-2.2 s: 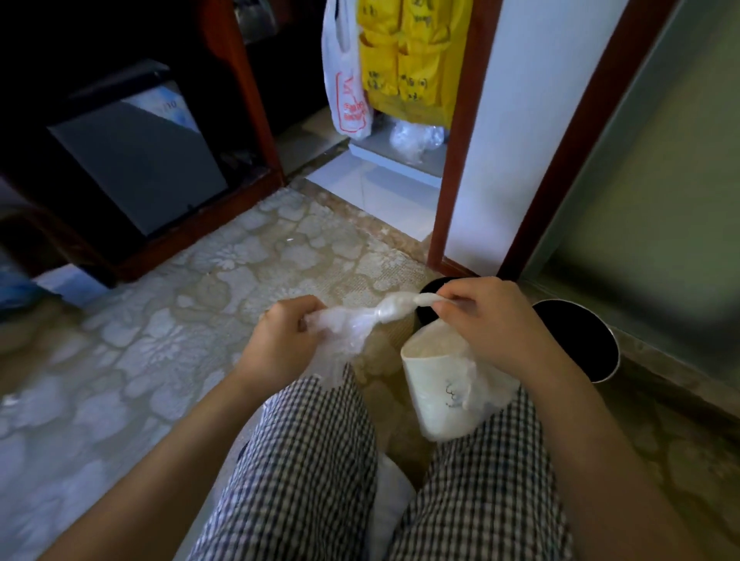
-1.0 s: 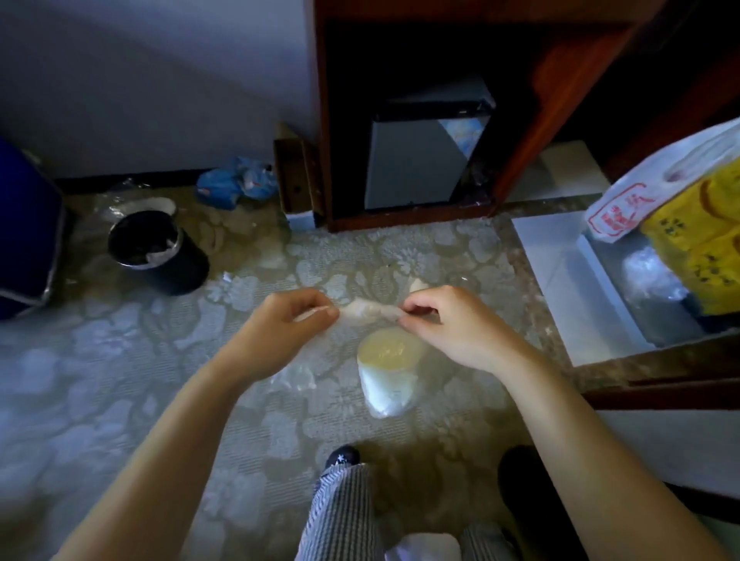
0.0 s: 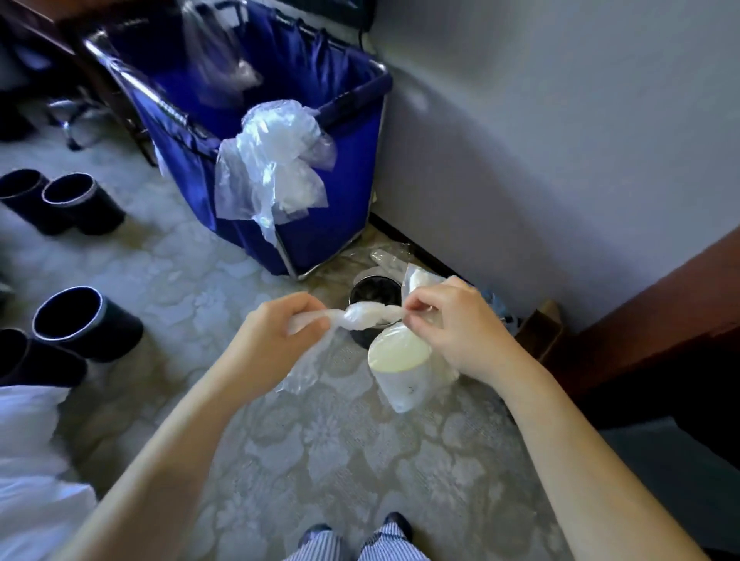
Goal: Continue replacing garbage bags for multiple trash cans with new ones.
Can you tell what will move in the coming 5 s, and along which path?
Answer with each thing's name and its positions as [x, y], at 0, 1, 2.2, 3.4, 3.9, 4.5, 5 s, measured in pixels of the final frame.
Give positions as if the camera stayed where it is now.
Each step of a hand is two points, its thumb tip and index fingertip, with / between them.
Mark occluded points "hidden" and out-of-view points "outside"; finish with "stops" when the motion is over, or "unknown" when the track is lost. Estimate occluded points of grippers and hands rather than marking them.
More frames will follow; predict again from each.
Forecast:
knotted clear garbage bag with a paper tub: [399, 353] [166, 78] [216, 117] hidden hidden hidden hidden
left hand: [326, 318]/[331, 325] [122, 58]/[122, 56] [206, 105]/[210, 115] [350, 186]/[356, 192] [384, 221]/[382, 230] [355, 282]/[347, 289] [353, 300]/[346, 306]
right hand: [403, 315]/[398, 315] [183, 49]/[185, 56] [228, 111]/[221, 107] [363, 205]/[358, 207] [405, 258]/[400, 262] [393, 314]/[390, 322] [389, 323]/[389, 332]

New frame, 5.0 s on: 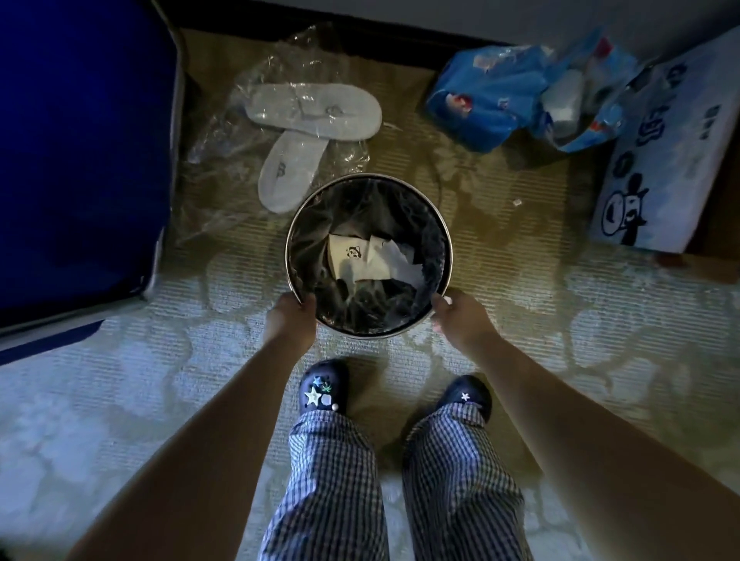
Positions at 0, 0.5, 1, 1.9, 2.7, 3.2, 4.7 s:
black trash can outer shell with silver rim: [369, 256] [369, 256] [432, 251] [600, 243] [570, 242] stops
clear garbage bag with paper cups and tissue: [369, 258] [369, 258] [369, 258] [369, 258] [369, 258] [366, 256] [377, 227]
left hand: [312, 292]/[304, 309] [291, 296]/[294, 319] [259, 326]/[268, 387] [521, 274]/[507, 295] [402, 300]/[409, 296] [282, 288]/[299, 293] [373, 251]/[400, 284]
right hand: [431, 292]/[436, 301] [447, 292]/[444, 316] [591, 331]/[592, 380] [648, 319]/[651, 336] [510, 339]/[498, 343] [440, 281]/[423, 288] [406, 301]/[384, 255]

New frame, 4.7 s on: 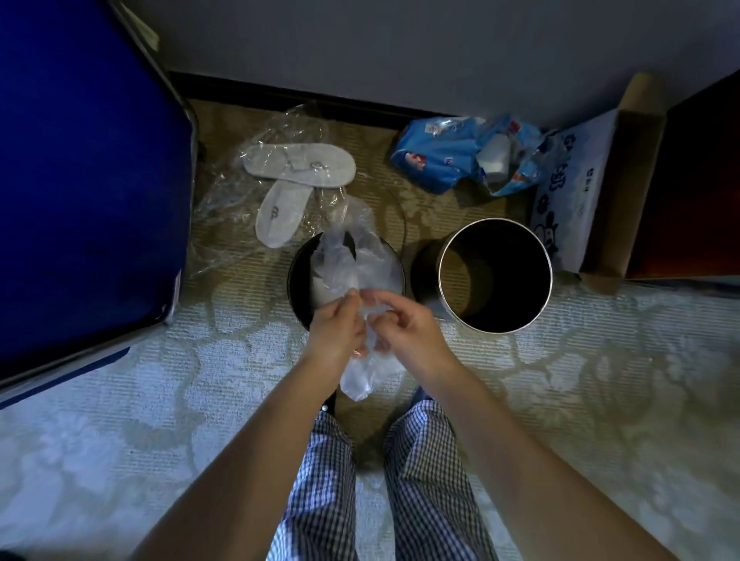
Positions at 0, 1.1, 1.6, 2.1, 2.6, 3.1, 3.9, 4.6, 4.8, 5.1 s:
clear garbage bag with paper cups and tissue: [353, 283] [366, 297] [380, 295] [393, 294] [361, 301] [364, 313] [371, 299] [382, 293] [382, 295] [382, 306]
left hand: [352, 290]/[369, 311] [366, 345]/[374, 364] [318, 305]/[313, 317] [323, 296]/[318, 311] [335, 301]/[319, 317] [316, 295]/[286, 328] [244, 267]/[242, 266] [261, 247]/[291, 237] [329, 230]/[363, 238] [346, 211]/[383, 235]
right hand: [373, 320]/[358, 293] [422, 237]/[410, 242] [485, 296]/[472, 284] [530, 280]/[519, 270] [365, 296]/[364, 297] [407, 276]/[410, 303] [465, 263]/[465, 288] [457, 262]/[462, 273] [418, 256]/[428, 266] [374, 259]/[373, 238]

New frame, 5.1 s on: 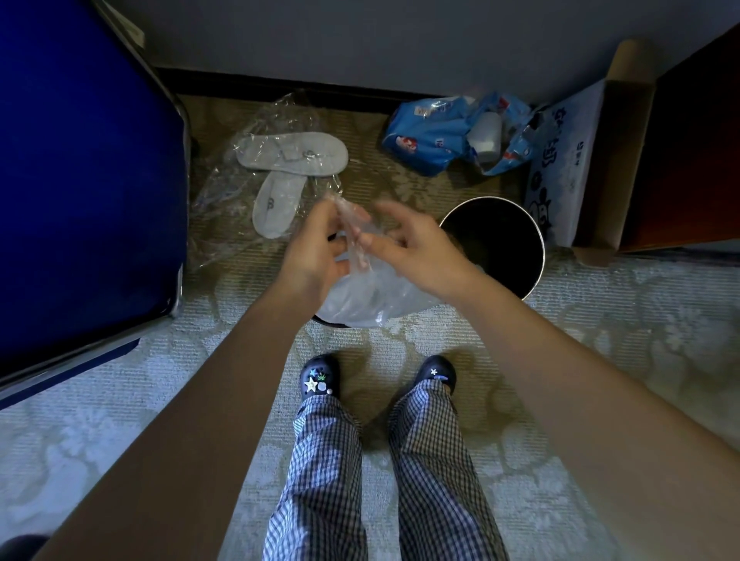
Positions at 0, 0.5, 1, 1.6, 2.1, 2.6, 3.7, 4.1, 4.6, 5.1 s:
clear garbage bag with paper cups and tissue: [370, 283] [386, 253] [414, 266] [402, 286] [386, 248] [429, 288] [370, 289] [380, 270] [397, 319] [393, 357]
left hand: [330, 193]/[365, 215] [324, 231]/[295, 209] [387, 165]/[433, 191] [414, 245]/[419, 250] [406, 186]/[414, 193] [431, 339]/[375, 247] [343, 267]/[350, 267] [365, 253]/[371, 256] [409, 284]/[409, 262] [376, 312]/[379, 318]
right hand: [359, 238]/[359, 219] [406, 196]/[400, 216] [392, 202]/[385, 218] [439, 158]/[424, 179] [355, 282]/[359, 252] [411, 217]/[404, 231] [334, 312]/[326, 276] [352, 273]/[337, 280] [380, 290]/[371, 294] [385, 309]/[385, 290]

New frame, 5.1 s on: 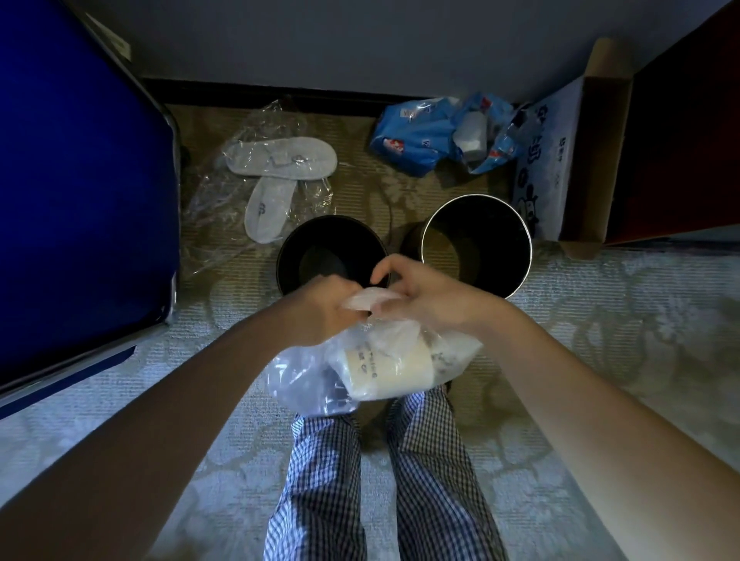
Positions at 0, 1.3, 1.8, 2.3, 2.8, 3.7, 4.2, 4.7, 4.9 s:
clear garbage bag with paper cups and tissue: [382, 353] [387, 293] [395, 266] [355, 286] [352, 323] [344, 349] [400, 348] [402, 363] [414, 333]
left hand: [364, 311]/[367, 316] [344, 301]/[343, 304] [364, 321]/[363, 324] [348, 295]/[348, 291] [363, 261]/[361, 261] [375, 281]/[389, 275] [400, 269]/[399, 265] [400, 280]/[427, 287] [396, 286]/[389, 287]
right hand: [371, 306]/[371, 288] [408, 267]/[403, 284] [431, 259]/[404, 256] [363, 316]/[362, 322] [357, 305]/[372, 308] [377, 271]/[359, 258] [412, 272]/[411, 255] [406, 294]/[415, 299] [433, 289]/[437, 297]

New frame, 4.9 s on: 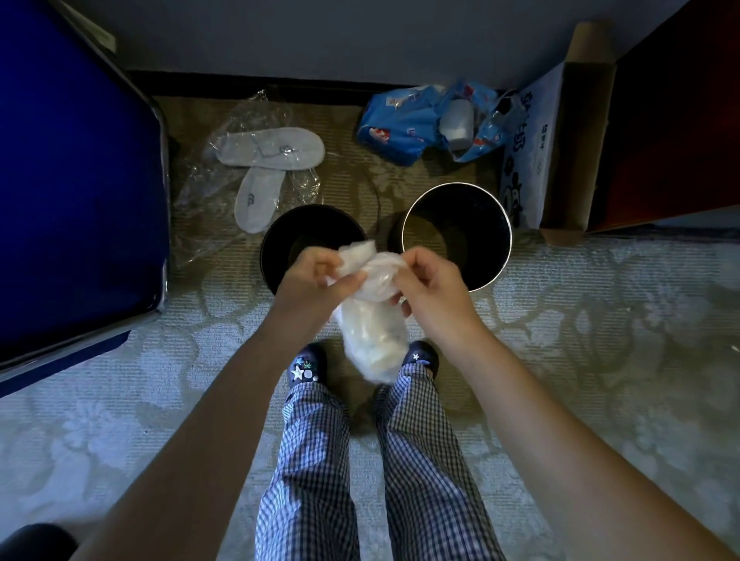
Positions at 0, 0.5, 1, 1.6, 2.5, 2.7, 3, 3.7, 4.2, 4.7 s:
clear garbage bag with paper cups and tissue: [372, 315] [382, 275] [376, 276] [476, 395] hidden hidden hidden hidden hidden outside
left hand: [357, 270]/[349, 271] [366, 280]/[391, 301] [386, 286]/[377, 325] [290, 370]/[288, 422] unknown
right hand: [391, 273]/[392, 280] [354, 298]/[365, 310] [386, 269]/[395, 281] [387, 349]/[425, 340] unknown

